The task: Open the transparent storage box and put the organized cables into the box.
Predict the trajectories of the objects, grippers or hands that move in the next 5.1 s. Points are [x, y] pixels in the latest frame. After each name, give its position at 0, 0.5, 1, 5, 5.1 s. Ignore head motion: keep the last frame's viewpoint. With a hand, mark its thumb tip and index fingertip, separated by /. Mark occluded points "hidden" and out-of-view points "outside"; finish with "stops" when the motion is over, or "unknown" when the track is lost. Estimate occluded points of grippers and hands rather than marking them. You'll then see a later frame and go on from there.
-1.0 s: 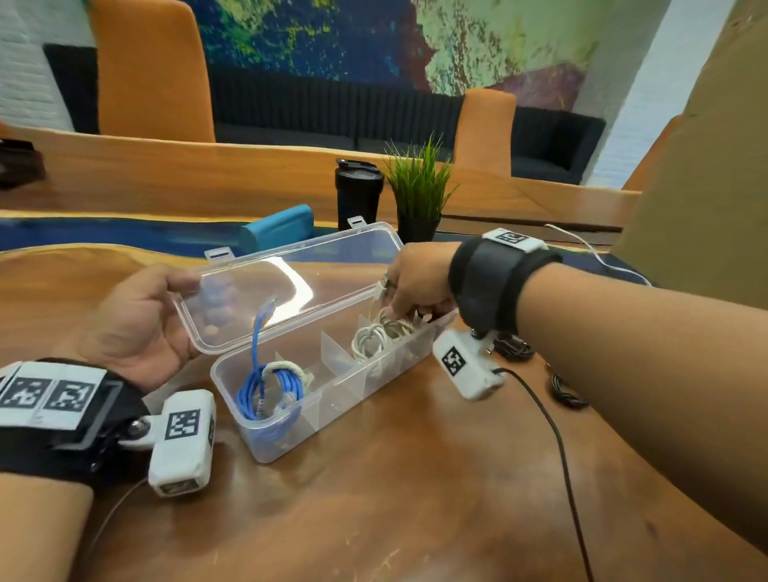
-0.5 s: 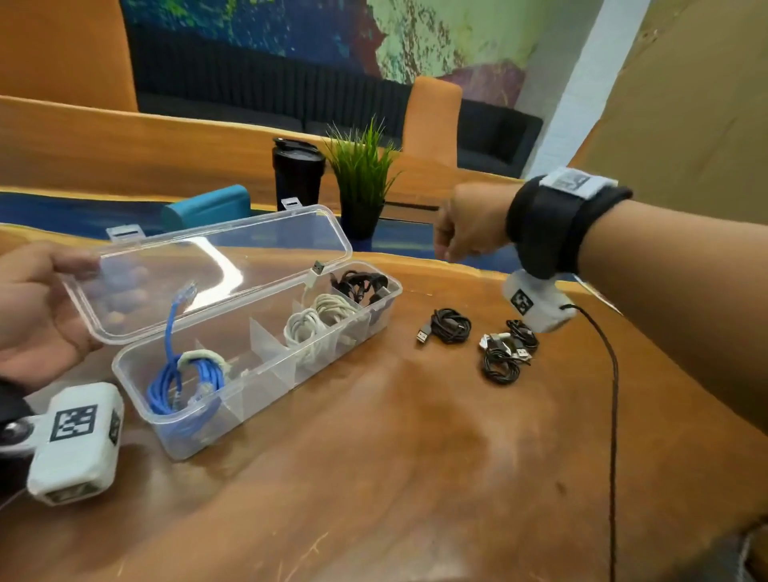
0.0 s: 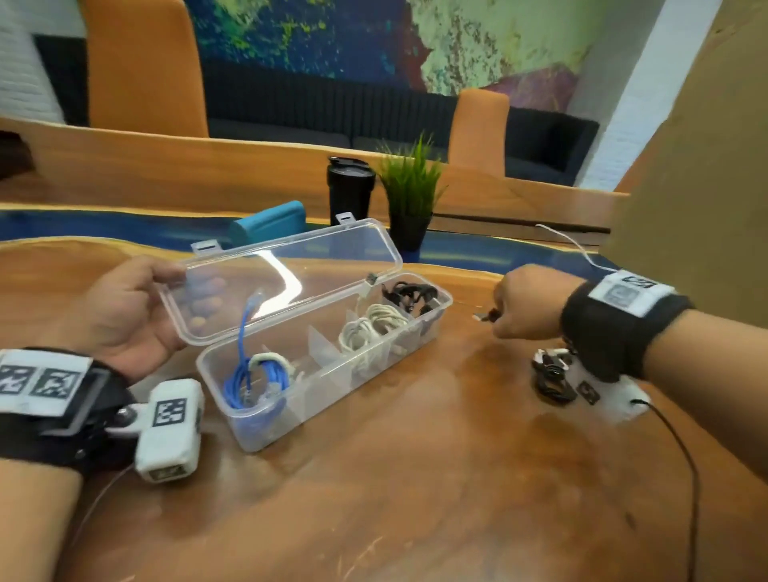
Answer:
transparent storage box: [314, 342] [292, 350] hidden [302, 340] [314, 338]
coiled black USB cable: [493, 316] [298, 345] [302, 351] stops
small coiled white cable: [550, 358] [550, 358] [550, 358] [499, 324] [487, 302]
left hand: [253, 264]/[275, 263] [181, 268]/[212, 287] unknown
right hand: [490, 329]/[504, 325] [300, 323]/[304, 333] unknown

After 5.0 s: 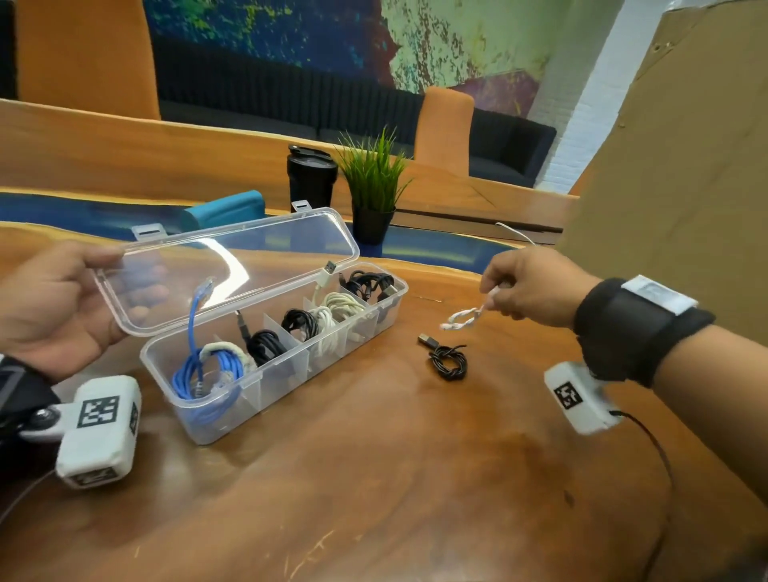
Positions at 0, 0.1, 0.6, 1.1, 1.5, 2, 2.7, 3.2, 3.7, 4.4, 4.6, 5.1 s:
transparent storage box: [264, 334] [274, 331] [252, 341] [266, 329] [267, 327] [266, 337] [249, 339] [258, 334] [317, 321] [364, 349] stops
small coiled white cable: [463, 318] [453, 296] [226, 317] [202, 377] [202, 377] [202, 377] [202, 377] [202, 377] [202, 377] [202, 377] hidden hidden
coiled black USB cable: [448, 361] [448, 361] [448, 361] [448, 361] [444, 346] [335, 281] [287, 327] [292, 333] [292, 333] [292, 333] hidden hidden
left hand: [111, 239]/[152, 255] [147, 250]/[189, 267] [121, 254]/[157, 267] [120, 253]/[158, 263] [135, 251]/[166, 268] [118, 248]/[157, 260] [118, 246]/[155, 263] [119, 248]/[157, 257] [218, 234]/[230, 217] [268, 348]/[287, 302] [262, 377]/[275, 341] [275, 354]/[275, 324]
right hand: [486, 300]/[484, 295] [478, 291]/[474, 287] [238, 305]/[232, 299] [383, 253]/[380, 253] [432, 369]/[426, 344] [325, 285]/[311, 292] [252, 304]/[258, 298] [290, 326]/[267, 337] [368, 342]/[368, 345] [457, 373]/[429, 307] [460, 399]/[428, 333] [451, 370]/[441, 344]

